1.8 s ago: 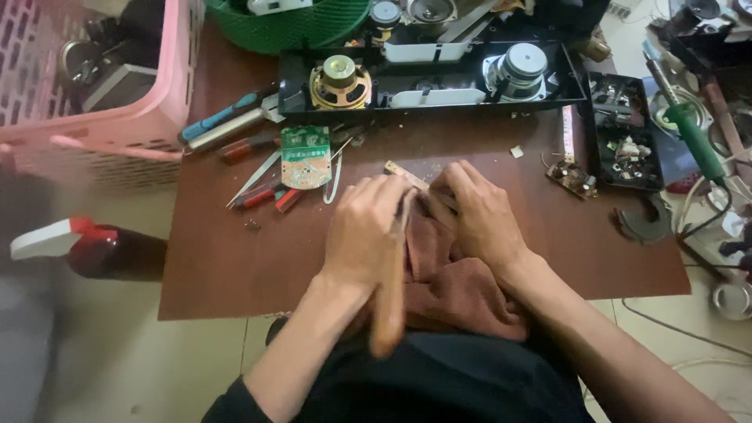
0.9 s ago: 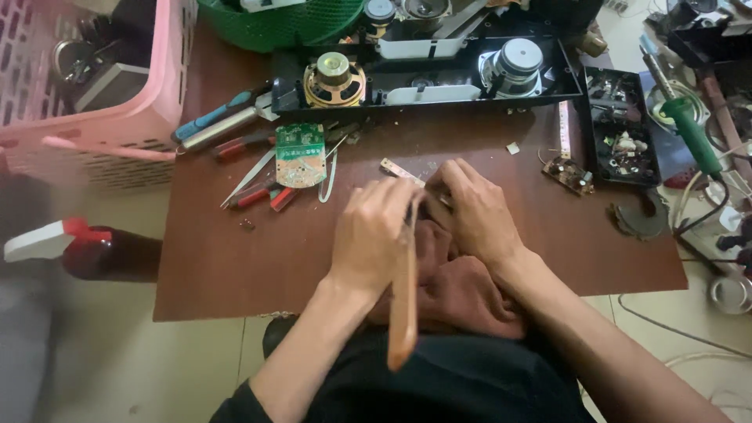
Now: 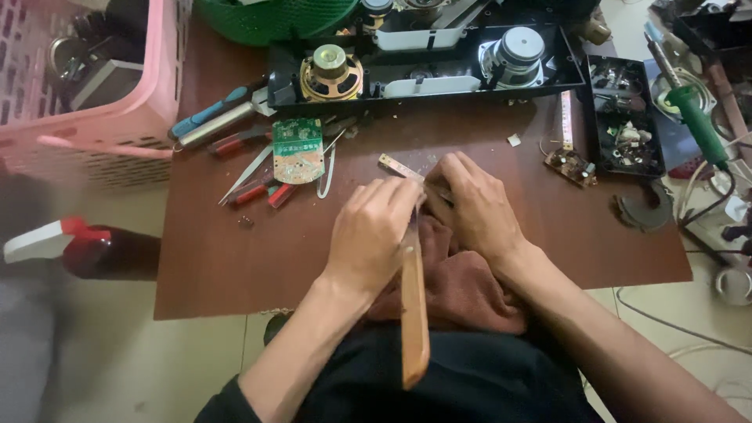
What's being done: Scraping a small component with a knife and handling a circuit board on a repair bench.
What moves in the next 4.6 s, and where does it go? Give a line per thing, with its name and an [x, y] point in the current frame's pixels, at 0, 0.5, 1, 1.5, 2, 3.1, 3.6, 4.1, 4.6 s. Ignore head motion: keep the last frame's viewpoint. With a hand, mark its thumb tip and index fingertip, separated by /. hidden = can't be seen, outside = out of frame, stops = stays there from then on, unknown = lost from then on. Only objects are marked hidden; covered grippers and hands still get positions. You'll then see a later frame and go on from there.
wooden-handled knife: [412, 280] [412, 268] [379, 274] [366, 257] [320, 194] [326, 204] [329, 210] [334, 215] [334, 215]
left hand: [415, 208]/[417, 201] [408, 207]/[413, 197] [406, 185]/[405, 185] [407, 188]/[405, 190] [395, 177]/[390, 174] [389, 176]/[385, 179] stops

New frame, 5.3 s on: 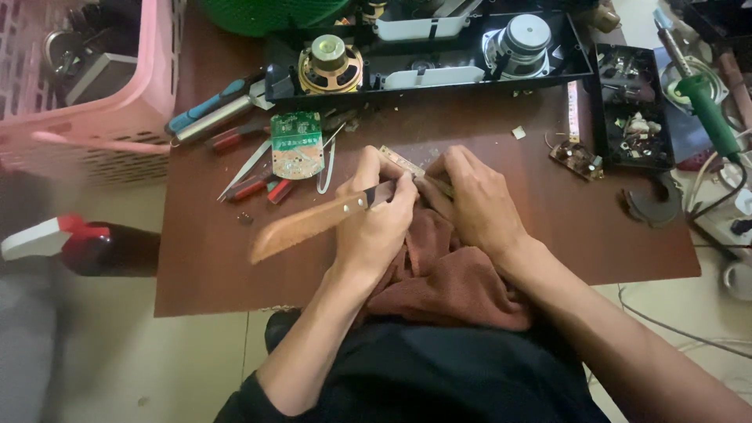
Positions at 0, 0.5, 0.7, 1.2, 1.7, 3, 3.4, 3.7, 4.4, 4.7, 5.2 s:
wooden-handled knife: [336, 211] [341, 215] [344, 218] [332, 207] [337, 218] [334, 206] [345, 216] [330, 206] [349, 208] [358, 213] [368, 225]
left hand: [402, 175]/[398, 180] [401, 175]/[397, 176] [399, 174]/[396, 176] [400, 172]/[397, 175] [401, 173]/[397, 175] [395, 167]/[393, 170] [401, 171]/[397, 175] [400, 170]/[397, 172] [401, 169]/[403, 171] [411, 171]/[410, 175] [421, 177]/[416, 178]
right hand: [421, 184]/[435, 174] [423, 184]/[437, 176] [421, 184]/[436, 175] [422, 182]/[436, 174] [424, 185]/[435, 174] [419, 182]/[433, 173] [422, 182]/[437, 172] [419, 183]/[439, 173] [443, 191]/[450, 182] [442, 190]/[447, 177] [435, 183]/[442, 175]

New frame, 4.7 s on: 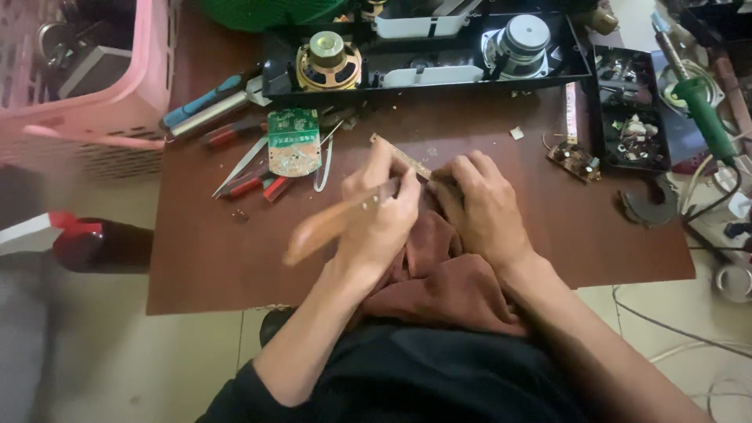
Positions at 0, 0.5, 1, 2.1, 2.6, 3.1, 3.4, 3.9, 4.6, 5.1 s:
wooden-handled knife: [354, 213] [364, 224] [366, 220] [330, 203] [345, 210] [338, 203] [351, 205] [351, 213] [354, 216] [337, 208]
left hand: [408, 170]/[406, 174] [417, 176]/[412, 178] [413, 176]/[411, 180] [386, 161]/[382, 160] [394, 163]/[392, 164] [392, 163]/[390, 165] [392, 163]/[392, 164] [392, 166]/[390, 167] [396, 164]/[398, 167] [398, 164]/[393, 165]

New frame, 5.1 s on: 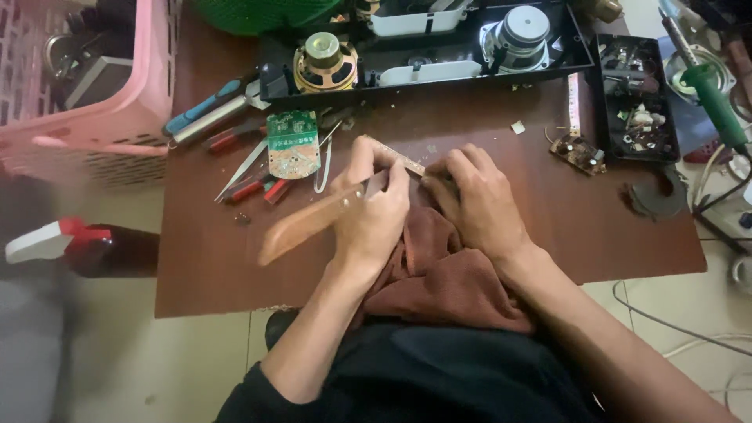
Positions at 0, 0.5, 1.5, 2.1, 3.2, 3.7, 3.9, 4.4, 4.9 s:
wooden-handled knife: [336, 208] [318, 192] [295, 196] [298, 173] [377, 243] [305, 217] [313, 205] [333, 249] [365, 255]
narrow tan circuit board strip: [407, 162] [406, 161] [405, 164] [406, 159] [409, 162] [421, 174] [414, 181] [393, 151] [382, 163]
left hand: [396, 163]/[390, 165] [388, 160]/[384, 159] [374, 159]/[368, 161] [385, 149]/[373, 147] [399, 172]/[401, 166] [367, 156]/[362, 154] [380, 161]/[375, 158] [353, 147]/[347, 134] [372, 150]/[368, 119]
right hand: [428, 181]/[437, 172] [428, 185]/[440, 173] [431, 186]/[441, 177] [429, 183]/[435, 175] [432, 185]/[436, 179] [445, 166]/[449, 139] [422, 189]/[425, 161] [408, 164]/[416, 160] [392, 150]/[393, 168]

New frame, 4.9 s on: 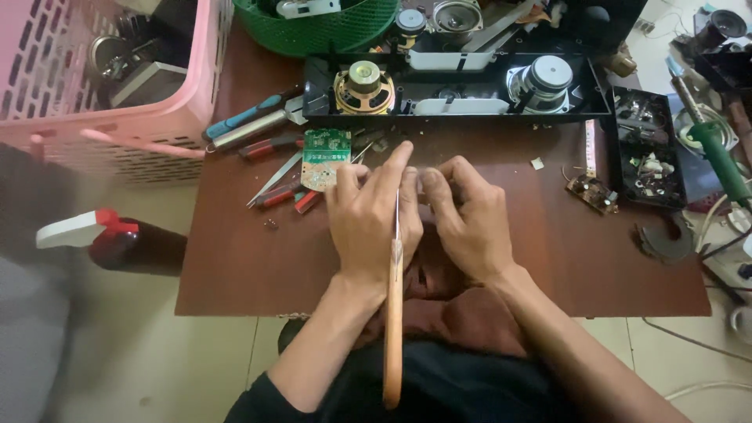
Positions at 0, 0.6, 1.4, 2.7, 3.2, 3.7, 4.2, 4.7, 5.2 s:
wooden-handled knife: [396, 270] [301, 190] [362, 235] [350, 214] [351, 212] [352, 211] [353, 211] [348, 207] [348, 207]
narrow tan circuit board strip: [418, 186] [291, 140] [280, 156] [251, 133] stops
black housing with two speakers: [456, 88] [454, 88] [452, 89] [456, 90] [459, 94] [461, 90] [454, 101] [399, 101] [401, 102]
left hand: [412, 173]/[412, 144] [269, 116]/[267, 110] [352, 169]/[335, 143] [326, 166]/[307, 134] [329, 167]/[310, 133] [328, 163]/[312, 132] [332, 162]/[316, 131] [324, 158]/[310, 131] [326, 157]/[312, 131]
right hand: [428, 175]/[427, 191] [505, 120]/[501, 110] [462, 130]/[474, 114] [466, 136]/[476, 118] [471, 135]/[486, 98] [578, 125]/[607, 97] [548, 159]/[593, 117] [483, 166]/[520, 159] [506, 151]/[530, 119]

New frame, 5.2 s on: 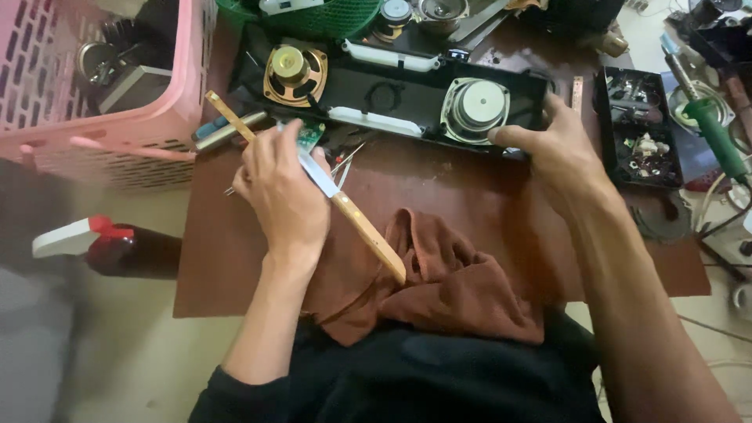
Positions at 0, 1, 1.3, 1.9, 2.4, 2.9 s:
left hand: [315, 152]/[300, 126] [319, 159]/[309, 131] [319, 158]/[310, 132] [319, 157]/[310, 132] [297, 149]/[278, 123] [294, 185]/[287, 165]
right hand: [497, 137]/[520, 104] [516, 137]/[545, 115] [502, 134]/[520, 132] [540, 109]/[547, 98] [535, 119]/[545, 106] [538, 122]/[543, 104]

